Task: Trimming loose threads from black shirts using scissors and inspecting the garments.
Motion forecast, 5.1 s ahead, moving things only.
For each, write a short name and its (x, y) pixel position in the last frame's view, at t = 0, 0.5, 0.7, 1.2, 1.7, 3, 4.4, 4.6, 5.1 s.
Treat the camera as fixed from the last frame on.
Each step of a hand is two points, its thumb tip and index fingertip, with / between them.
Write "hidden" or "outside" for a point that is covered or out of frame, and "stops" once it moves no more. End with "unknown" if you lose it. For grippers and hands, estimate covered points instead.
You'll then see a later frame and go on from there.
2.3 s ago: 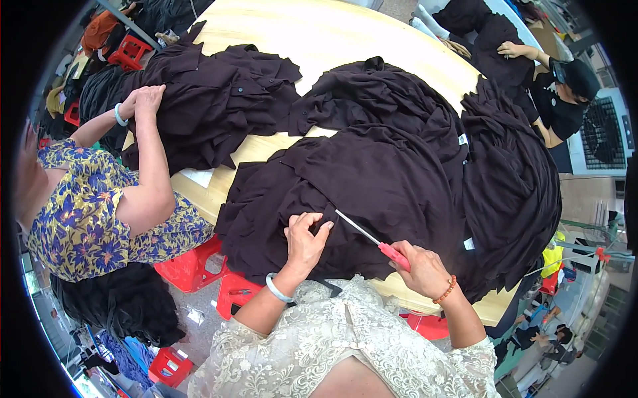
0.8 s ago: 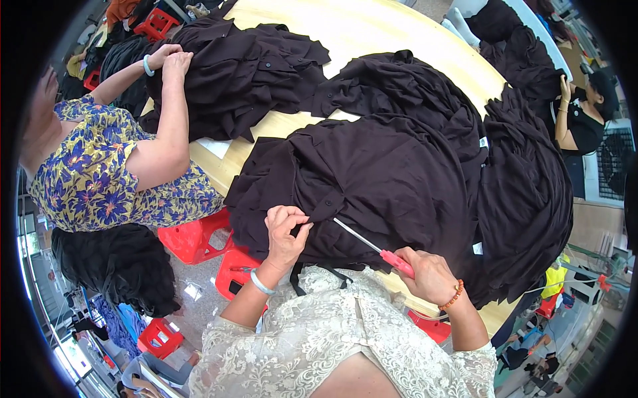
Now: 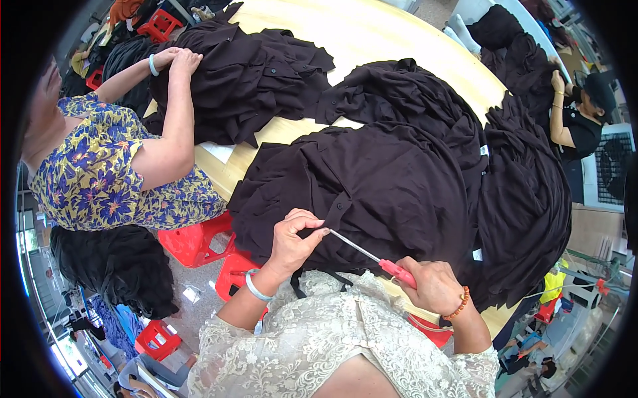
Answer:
red-handled air blow gun: (387, 266) (391, 261) (387, 262) (377, 268) (371, 271) (409, 181) (592, 221) (487, 242) (444, 228)
black button-up shirt: (374, 194) (370, 197) (367, 198) (368, 197) (368, 193) (416, 103) stops
black button-up shirt: hidden hidden hidden hidden hidden (327, 200) (392, 181) (364, 206) (342, 197)
left hand: (325, 233)/(320, 224) (304, 241)/(298, 229) (306, 245)/(301, 238) (305, 237)/(305, 232) (309, 238)/(309, 232) (250, 217)/(240, 199) (276, 159)/(299, 147) (274, 243)/(281, 242) (313, 207)/(307, 189)
right hand: (401, 283)/(403, 269) (402, 277)/(403, 264) (399, 278)/(399, 265) (393, 284)/(394, 271) (387, 286)/(390, 272) (397, 215)/(412, 194) (569, 231)/(573, 216) (472, 274)/(477, 259) (446, 245)/(454, 242)

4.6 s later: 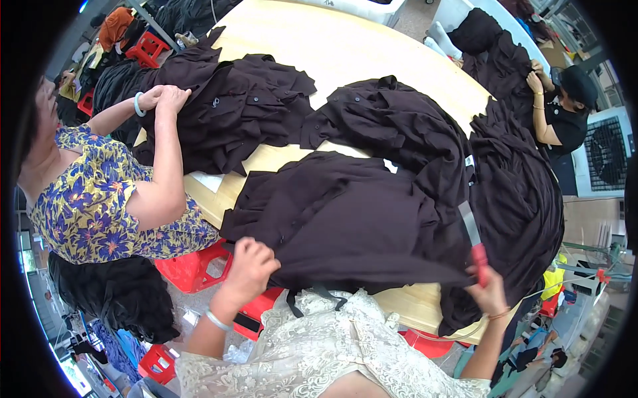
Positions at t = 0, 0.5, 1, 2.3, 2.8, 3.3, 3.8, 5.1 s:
red-handled air blow gun: (478, 253) (434, 244) (385, 252) (363, 262) (357, 266) (351, 269) (372, 248) (369, 230)
black button-up shirt: (354, 229) (334, 221) (336, 216) (337, 216) (336, 216) (336, 214) (338, 216) (342, 217)
left hand: (269, 269)/(275, 267) (305, 232)/(299, 214) (318, 221)/(313, 220) (301, 247)/(298, 243) (299, 246)/(295, 242) (296, 247)/(292, 242) (320, 201)/(315, 208) (308, 187)/(308, 190)
right hand: (466, 285)/(470, 271) (437, 261)/(445, 257) (394, 267)/(398, 251) (373, 274)/(375, 259) (369, 281)/(371, 267) (363, 282)/(366, 267) (378, 265)/(382, 249) (374, 249)/(381, 235)

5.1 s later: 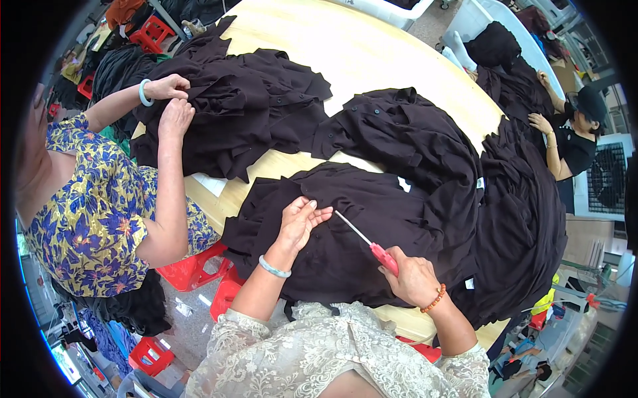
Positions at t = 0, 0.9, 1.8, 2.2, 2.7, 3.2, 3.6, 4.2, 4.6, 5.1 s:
red-handled air blow gun: (378, 251) (375, 283) (445, 225) (363, 259) (479, 246) (538, 232) (500, 266) (426, 278) (389, 278) (372, 289)
black button-up shirt: (347, 231) (357, 227) (416, 138) stops
black button-up shirt: hidden hidden (345, 234) (324, 232) (353, 236) (367, 235) (364, 227) (349, 233) stops
left hand: (314, 200)/(315, 203) (294, 205)/(298, 197) (301, 165)/(303, 151) (241, 253)/(237, 244) (294, 274)/(284, 254) (240, 187)/(235, 181) (253, 270)/(258, 271) (326, 258)/(313, 244) (325, 252)/(320, 247) (320, 259)/(315, 254)
right hand: (382, 270)/(389, 256) (383, 300)/(384, 286) (435, 239)/(441, 242) (366, 284)/(374, 271) (462, 269)/(466, 263) (511, 246)/(517, 237) (487, 290)/(489, 281) (423, 294)/(433, 289) (395, 292)/(403, 280) (383, 301)/(391, 290)

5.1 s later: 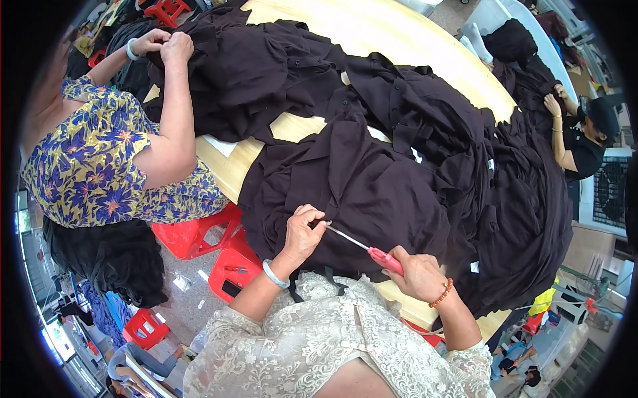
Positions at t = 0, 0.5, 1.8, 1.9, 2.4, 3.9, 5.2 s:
red-handled air blow gun: (378, 256) (380, 259) (390, 242) (390, 243) (383, 238) (375, 287) (382, 298)
left hand: (325, 223)/(321, 217) (312, 246)/(308, 242) (332, 186)/(331, 190) (332, 187)/(331, 191) (323, 175)/(326, 180) (311, 143)/(315, 145) (371, 298)/(381, 299)
right hand: (388, 270)/(397, 258) (390, 272)/(393, 260) (396, 258)/(403, 247) (396, 258)/(403, 248) (391, 254)/(397, 243) (379, 295)/(377, 288) (357, 202)/(357, 205)

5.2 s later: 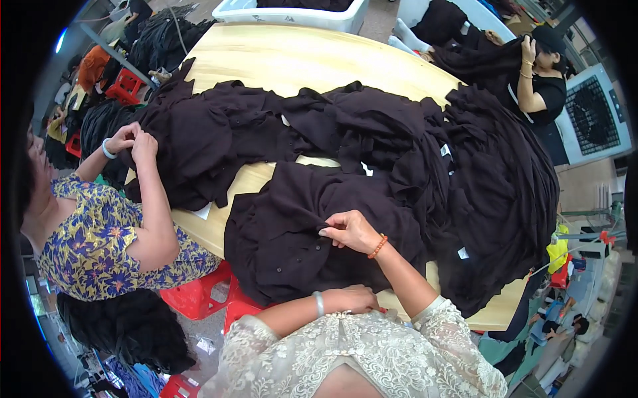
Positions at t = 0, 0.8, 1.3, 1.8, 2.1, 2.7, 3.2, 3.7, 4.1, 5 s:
red-handled air blow gun: (380, 310) (306, 301) hidden hidden hidden hidden hidden hidden hidden hidden
black button-up shirt: (324, 229) (348, 227) (343, 232) (323, 233) (324, 229) (339, 218) (351, 216) (360, 216) (369, 219) (380, 231)
left hand: (368, 313)/(380, 312) (307, 302)/(307, 296) (329, 243)/(339, 215) (309, 218)/(319, 206) (325, 250)/(326, 235) (327, 236)/(326, 237) (317, 224)/(315, 224) (318, 221)/(317, 207) (307, 216)/(312, 209) (319, 234)/(324, 224)
right hand: (322, 231)/(324, 234) (313, 226)/(316, 224) (333, 237)/(332, 231) (328, 232)/(333, 231) (335, 231)/(337, 231) (341, 230)/(340, 225) (333, 230)/(336, 225) (331, 232)/(337, 225) (325, 225)/(327, 218) (321, 232)/(327, 230)

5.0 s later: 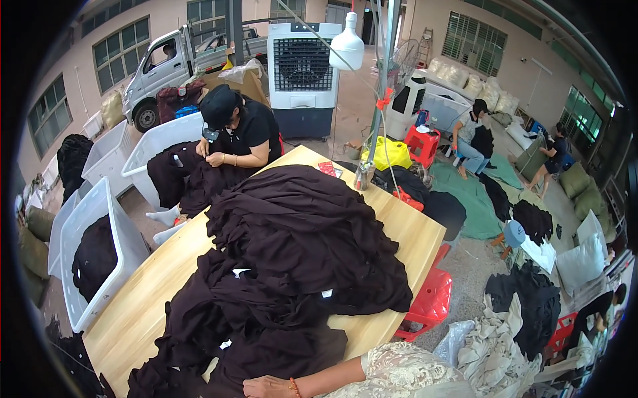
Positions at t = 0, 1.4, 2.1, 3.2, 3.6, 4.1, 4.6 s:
black button-up shirt: (274, 360) (249, 384) (250, 390) (251, 392) (247, 395) outside outside
left hand: outside/(251, 395) outside outside (279, 394)/(271, 389) (272, 396)/(266, 394) (264, 393)/(265, 393) (261, 388)/(260, 387)
right hand: outside/(252, 397) (256, 378)/(258, 377) (264, 396)/(261, 393) (246, 365)/(249, 367) (249, 371)/(250, 366) (262, 389)/(261, 385) (263, 384)/(258, 379)

